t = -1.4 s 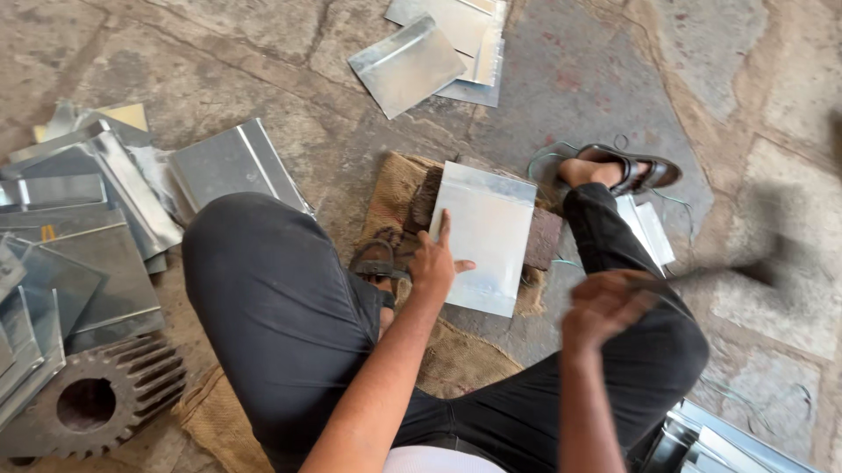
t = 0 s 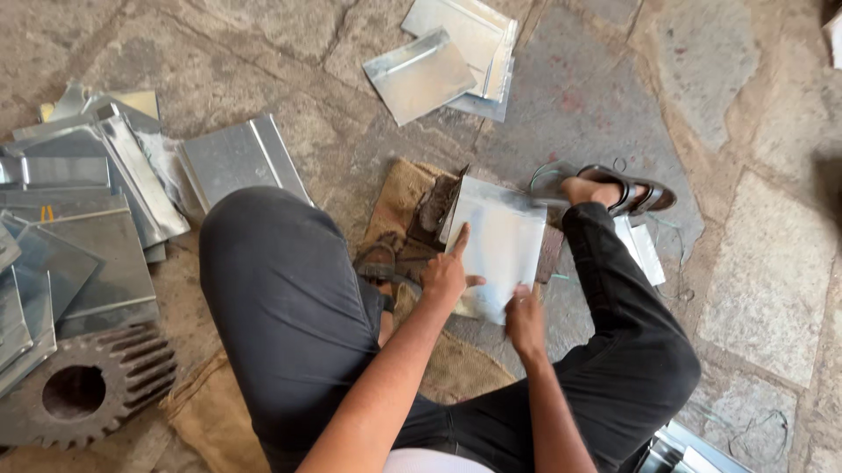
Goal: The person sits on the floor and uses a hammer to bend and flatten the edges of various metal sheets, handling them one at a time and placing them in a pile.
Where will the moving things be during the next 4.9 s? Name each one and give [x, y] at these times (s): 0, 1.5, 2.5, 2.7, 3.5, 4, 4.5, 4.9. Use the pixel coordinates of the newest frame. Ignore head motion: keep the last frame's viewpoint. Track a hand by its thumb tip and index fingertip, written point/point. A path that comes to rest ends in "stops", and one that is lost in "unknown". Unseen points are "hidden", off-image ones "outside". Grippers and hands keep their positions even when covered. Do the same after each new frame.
hammer: [542, 236] [546, 214] [549, 259] [532, 258] [527, 248] [523, 251] [514, 232] [502, 257]
flat metal sheet: [495, 250] [488, 268] [486, 243] [456, 184] [402, 42] stops
ridged metal sheet: [241, 162] [241, 162] [241, 162] [241, 162] [241, 162] [228, 201] [240, 180] [260, 176]
left hand: [487, 286]/[463, 223] [479, 297]/[458, 233] [457, 227]/[460, 202] [432, 180]/[435, 160] [229, 249]/[207, 244] [305, 250]/[266, 224] [296, 208]/[256, 186] [289, 219]/[269, 198]
right hand: [526, 281]/[517, 293] [544, 279]/[518, 292] [560, 302]/[537, 321] [538, 298]/[525, 317] [510, 300]/[516, 307] [502, 300]/[504, 306] [500, 316]/[492, 309] [488, 309]/[487, 320]

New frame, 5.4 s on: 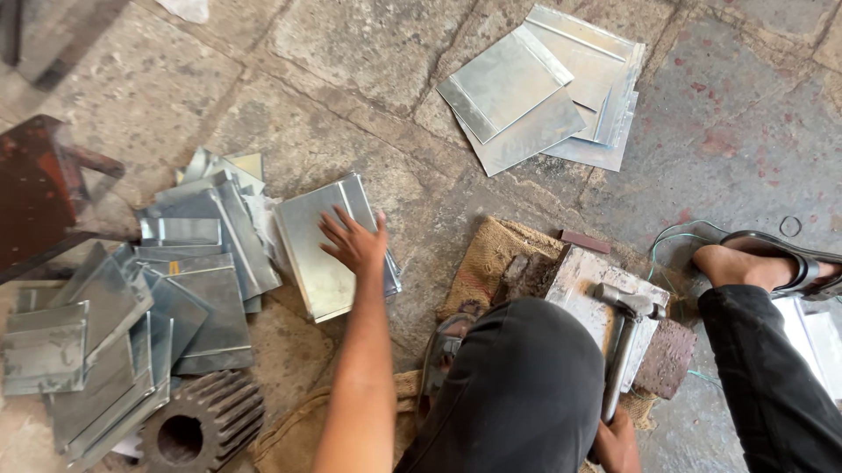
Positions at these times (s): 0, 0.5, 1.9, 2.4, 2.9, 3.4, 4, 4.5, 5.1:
hammer: [621, 348] [625, 338] [625, 329] [635, 296] [637, 290] [635, 340] [715, 426] [789, 444] [789, 444]
ridged metal sheet: [331, 247] [341, 247] [365, 353] [369, 339] [370, 355] [337, 344] [313, 400] [814, 263] outside
ridged metal sheet: hidden hidden [406, 346] [411, 331] [419, 305] [429, 274] stops
left hand: [381, 214]/[331, 204] [405, 260]/[359, 241] [383, 314]/[333, 294] [393, 311]/[357, 293] [410, 330]/[406, 291] [319, 296]/[318, 306] [317, 235]/[283, 175] [687, 193]/[675, 202] [683, 371]/[687, 337]
right hand: [586, 405]/[588, 414] [581, 410]/[588, 398] [594, 377]/[591, 383] [588, 380]/[595, 371] [595, 378]/[600, 365] [591, 382]/[603, 373] [672, 419]/[670, 410] [789, 376]/[697, 325] outside

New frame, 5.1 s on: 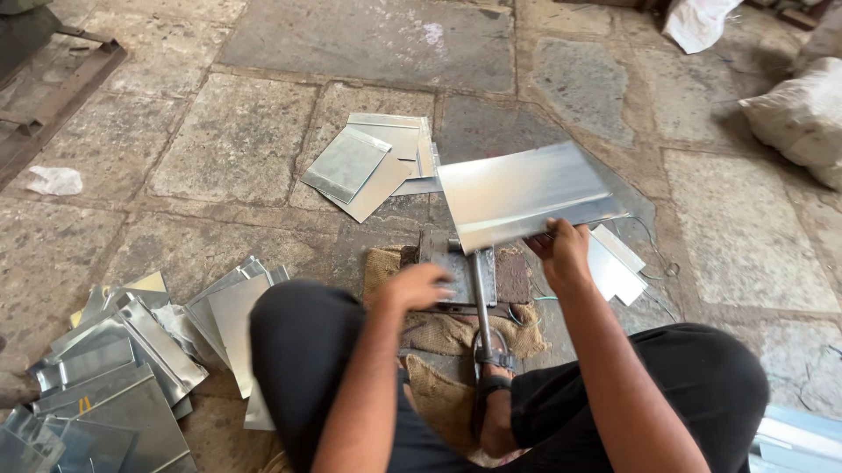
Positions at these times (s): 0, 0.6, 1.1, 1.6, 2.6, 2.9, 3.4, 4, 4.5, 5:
hammer: [479, 292] [479, 292] [445, 274] [435, 251] [430, 287] [421, 279] [434, 261] [479, 249] [405, 287] [470, 294]
ridged metal sheet: [529, 196] [404, 276] [390, 263] [393, 250] [389, 249] [390, 253] [384, 250] [394, 236] [397, 238] [396, 227]
left hand: [457, 296]/[458, 279] [373, 254]/[357, 259] [357, 256]/[346, 252] [365, 251]/[347, 242] [379, 250]/[345, 247] [374, 256]/[345, 243] [370, 250]/[337, 255] [374, 239]/[343, 240] [374, 235]/[344, 231] [374, 232]/[348, 237]
right hand: [550, 220]/[551, 214] [448, 262]/[447, 268] [459, 335]/[462, 336] [452, 323]/[464, 314] [458, 335]/[469, 330] [445, 324]/[453, 319] [454, 314]/[456, 319] [491, 300]/[480, 302] [451, 329]/[456, 343] [459, 335]/[471, 354]

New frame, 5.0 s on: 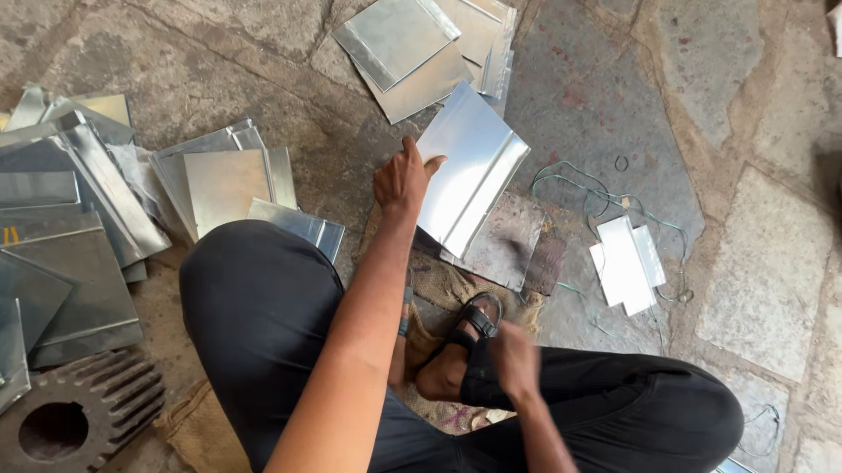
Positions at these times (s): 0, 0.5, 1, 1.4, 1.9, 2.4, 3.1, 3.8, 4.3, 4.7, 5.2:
hammer: [588, 344] [709, 415] [736, 395] [497, 291] [696, 428] [792, 432] [790, 448] [806, 430] [601, 228] [666, 328] [803, 420]
ridged metal sheet: [467, 171] [467, 183] [469, 189] [470, 196] [468, 199] [468, 201] [466, 212] [464, 215] [461, 209] [460, 214] [452, 223]
left hand: [440, 166]/[404, 158] [439, 169]/[405, 165] [442, 174]/[406, 162] [448, 182]/[404, 155] [445, 190]/[404, 176] [444, 190]/[406, 173] [441, 194]/[403, 177] [441, 196]/[402, 181] [436, 202]/[400, 178] [432, 203]/[399, 186] [430, 199]/[397, 186]
right hand: [500, 327]/[500, 346] [575, 335]/[565, 340] [658, 377]/[630, 376] [510, 335]/[505, 352] [597, 344]/[574, 350] [785, 445]/[719, 380] [756, 441]/[710, 406] [806, 460]/[745, 381] [585, 316]/[571, 330] [581, 311]/[562, 318] [785, 411]/[731, 364]

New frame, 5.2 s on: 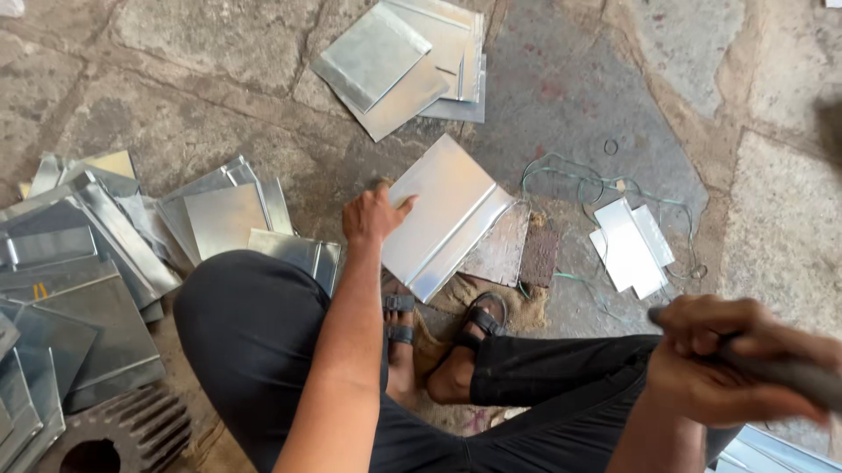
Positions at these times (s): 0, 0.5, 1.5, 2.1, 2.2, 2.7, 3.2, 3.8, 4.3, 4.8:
hammer: [789, 374] [605, 212] [781, 339] [776, 257] [786, 280] [657, 206] [581, 211] [577, 227] [546, 241] [755, 336]
ridged metal sheet: [441, 217] [436, 211] [438, 218] [437, 225] [438, 223] [440, 214] [441, 212] [443, 209] [449, 207] [451, 204]
left hand: [414, 196]/[382, 187] [410, 196]/[379, 191] [413, 201]/[383, 201] [415, 205]/[383, 202] [415, 204]/[381, 206] [416, 201]/[382, 204] [417, 196]/[384, 191] [419, 190]/[387, 189] stops
right hand: [769, 367]/[715, 325] [588, 287]/[568, 301] [766, 351]/[736, 301] [718, 307]/[678, 285] [681, 292]/[650, 283] [626, 283]/[595, 296] [587, 280]/[567, 300] [566, 283]/[553, 297] [527, 282]/[527, 290] [680, 341]/[642, 310]

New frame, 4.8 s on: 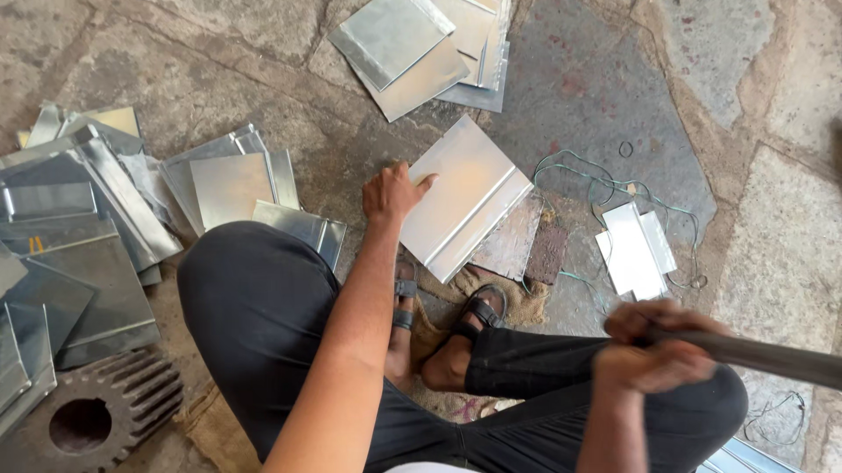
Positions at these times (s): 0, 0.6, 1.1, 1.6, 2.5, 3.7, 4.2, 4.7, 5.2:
hammer: [763, 357] [767, 318] [576, 241] [547, 257] [571, 244] [519, 268] [724, 391] [595, 262] [505, 294]
left hand: [434, 177]/[402, 179] [434, 175]/[403, 180] [436, 174]/[403, 175] [434, 173]/[402, 176] [436, 169]/[405, 173] [440, 176]/[398, 173] [444, 187]/[392, 163] [441, 184]/[395, 172] [437, 176]/[396, 170]
right hand: [687, 356]/[650, 322] [713, 345]/[670, 325] [566, 304]/[550, 312] [550, 301]/[539, 317] [566, 313]/[552, 328] [526, 303]/[529, 313] [726, 403]/[676, 370] [594, 340]/[566, 355] [509, 339]/[505, 355]

